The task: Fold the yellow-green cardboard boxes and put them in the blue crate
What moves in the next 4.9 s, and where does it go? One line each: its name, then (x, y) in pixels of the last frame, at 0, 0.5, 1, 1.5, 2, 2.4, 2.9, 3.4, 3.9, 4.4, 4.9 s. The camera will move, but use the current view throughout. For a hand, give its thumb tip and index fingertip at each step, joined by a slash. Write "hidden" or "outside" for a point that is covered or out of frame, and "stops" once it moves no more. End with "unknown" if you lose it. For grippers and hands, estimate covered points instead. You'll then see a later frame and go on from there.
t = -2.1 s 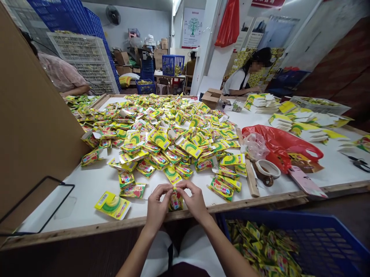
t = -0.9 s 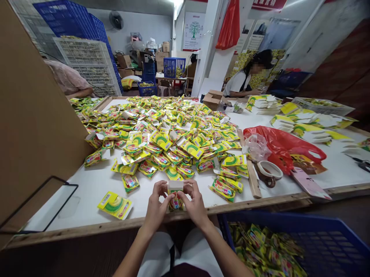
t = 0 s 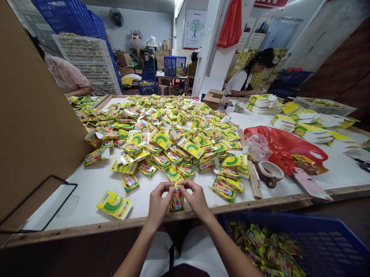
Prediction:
yellow-green cardboard box: (176, 199) (177, 199) (263, 234) hidden hidden hidden hidden hidden hidden hidden hidden
yellow-green cardboard box: (114, 205) (114, 205) (117, 205) (139, 200) (170, 199) (171, 202) (172, 199) (172, 199) (173, 198) hidden hidden
yellow-green cardboard box: (174, 175) (174, 175) (174, 175) (174, 175) (174, 175) (174, 175) (174, 175) (174, 175) (174, 175) (175, 176) (178, 195)
left hand: (175, 188)/(175, 186) (173, 191)/(177, 190) (112, 214)/(129, 199) (142, 195)/(145, 185) (163, 203)/(158, 193) (163, 209)/(164, 200) (168, 192)/(171, 186) (170, 189)/(171, 186) (170, 188)/(172, 187) (175, 188)/(178, 181) (171, 183)/(170, 181)
right hand: (180, 185)/(178, 185) (180, 190)/(177, 188) (245, 200)/(243, 200) (186, 197)/(182, 194) (178, 200)/(181, 193) (180, 204)/(178, 198) (177, 184)/(176, 183) (175, 187)/(173, 185) (174, 185)/(172, 187) (230, 197)/(229, 199) (184, 191)/(184, 186)

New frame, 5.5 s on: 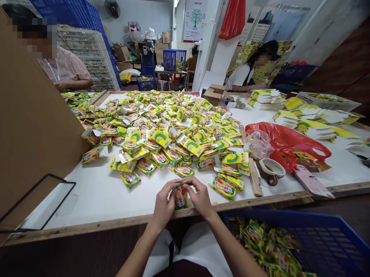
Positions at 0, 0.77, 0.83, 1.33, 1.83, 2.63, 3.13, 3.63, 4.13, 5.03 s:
yellow-green cardboard box: (130, 179) (130, 179) (130, 179) (129, 179) (143, 195) (176, 194) (173, 195) (172, 196) (173, 194) (175, 196)
left hand: (177, 190)/(182, 185) (178, 187)/(181, 186) (179, 189)/(181, 187) (142, 179)/(128, 175) (141, 205)/(133, 195) (169, 199)/(168, 186) (167, 202)/(167, 190) (167, 200)/(165, 187) (168, 200)/(165, 187) (171, 196)/(171, 185)
right hand: (186, 185)/(183, 184) (184, 184)/(182, 186) (183, 187)/(181, 187) (244, 193)/(244, 193) (184, 202)/(181, 198) (184, 195)/(181, 185) (189, 195)/(191, 178) (207, 187)/(212, 200) (211, 188)/(218, 199) (201, 183)/(199, 182)

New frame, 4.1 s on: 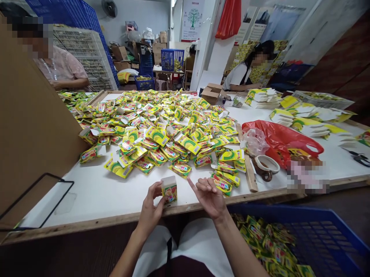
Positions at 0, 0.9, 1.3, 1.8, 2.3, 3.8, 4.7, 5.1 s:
yellow-green cardboard box: (222, 185) (222, 185) (222, 185) (222, 185) (222, 185) (217, 183) (175, 194) (175, 196)
left hand: (165, 197)/(162, 184) (168, 194)/(168, 183) (169, 194)/(168, 183) (170, 190)/(172, 186) (172, 187)/(173, 186) (170, 191)/(172, 188) (171, 184)/(172, 177) (174, 186)/(175, 182)
right hand: (206, 184)/(213, 195) (197, 180)/(195, 179) (200, 179)/(200, 183) (180, 189)/(178, 183) (177, 186)/(174, 186) (212, 186)/(215, 177) (180, 183)/(178, 179) (178, 184)/(176, 183)

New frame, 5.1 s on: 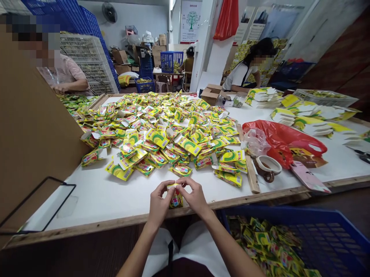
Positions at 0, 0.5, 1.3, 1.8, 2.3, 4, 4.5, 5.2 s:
yellow-green cardboard box: (181, 169) (181, 169) (172, 182) (175, 194) (174, 197) hidden hidden hidden
left hand: (174, 187)/(175, 183) (173, 189)/(176, 185) (168, 186)/(162, 178) (173, 193)/(172, 182) (171, 187)/(172, 186) (173, 192)/(175, 188) stops
right hand: (178, 185)/(176, 184) (178, 186)/(175, 186) (173, 191)/(177, 177) (180, 183)/(177, 183) (177, 183)/(174, 184) unknown

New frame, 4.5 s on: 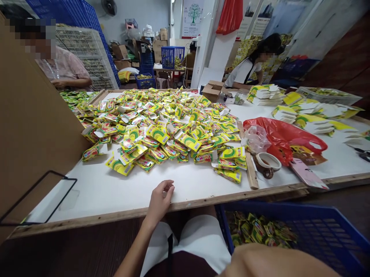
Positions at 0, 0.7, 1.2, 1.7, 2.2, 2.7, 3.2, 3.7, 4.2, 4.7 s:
yellow-green cardboard box: hidden hidden (184, 152) (165, 182) (172, 189) (173, 191) (173, 191) hidden hidden hidden
yellow-green cardboard box: (158, 155) (158, 155) (158, 155) (158, 155) (158, 155) (158, 155) (158, 155) (157, 155) (173, 184) (176, 188)
left hand: (173, 187)/(175, 183) (173, 187)/(175, 184) (173, 187)/(175, 184) (163, 181)/(156, 171) (166, 179)/(167, 176) (171, 178)/(172, 178) (171, 182)/(171, 179) (160, 159)/(152, 154) (170, 190)/(164, 174) (173, 181)/(172, 174)

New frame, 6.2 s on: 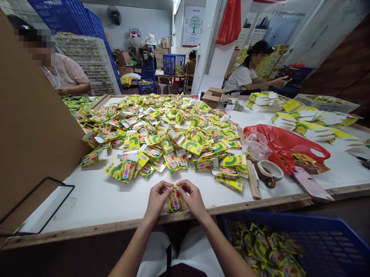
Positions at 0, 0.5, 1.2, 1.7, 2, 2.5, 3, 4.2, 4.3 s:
yellow-green cardboard box: (176, 199) (201, 200) hidden hidden hidden hidden hidden hidden hidden
yellow-green cardboard box: (128, 169) (128, 169) (157, 189) (175, 199) (176, 201) (175, 200) (177, 202) hidden hidden
yellow-green cardboard box: hidden hidden (141, 183) (141, 183) (141, 183) (141, 183) (141, 183) (179, 206) (179, 206)
left hand: (173, 188)/(173, 188) (164, 186)/(159, 174) (159, 188)/(147, 176) (172, 193)/(172, 186) (172, 191)/(171, 184) (173, 187)/(173, 186) (170, 191)/(171, 188) (173, 192)/(173, 186) (174, 194)/(176, 189)
right hand: (178, 188)/(177, 187) (204, 187)/(201, 187) (181, 192)/(179, 186) (179, 190)/(177, 186) (181, 185)/(178, 182) (177, 185)/(176, 185) (183, 190)/(181, 190) (183, 194)/(184, 186) (183, 193)/(182, 186)

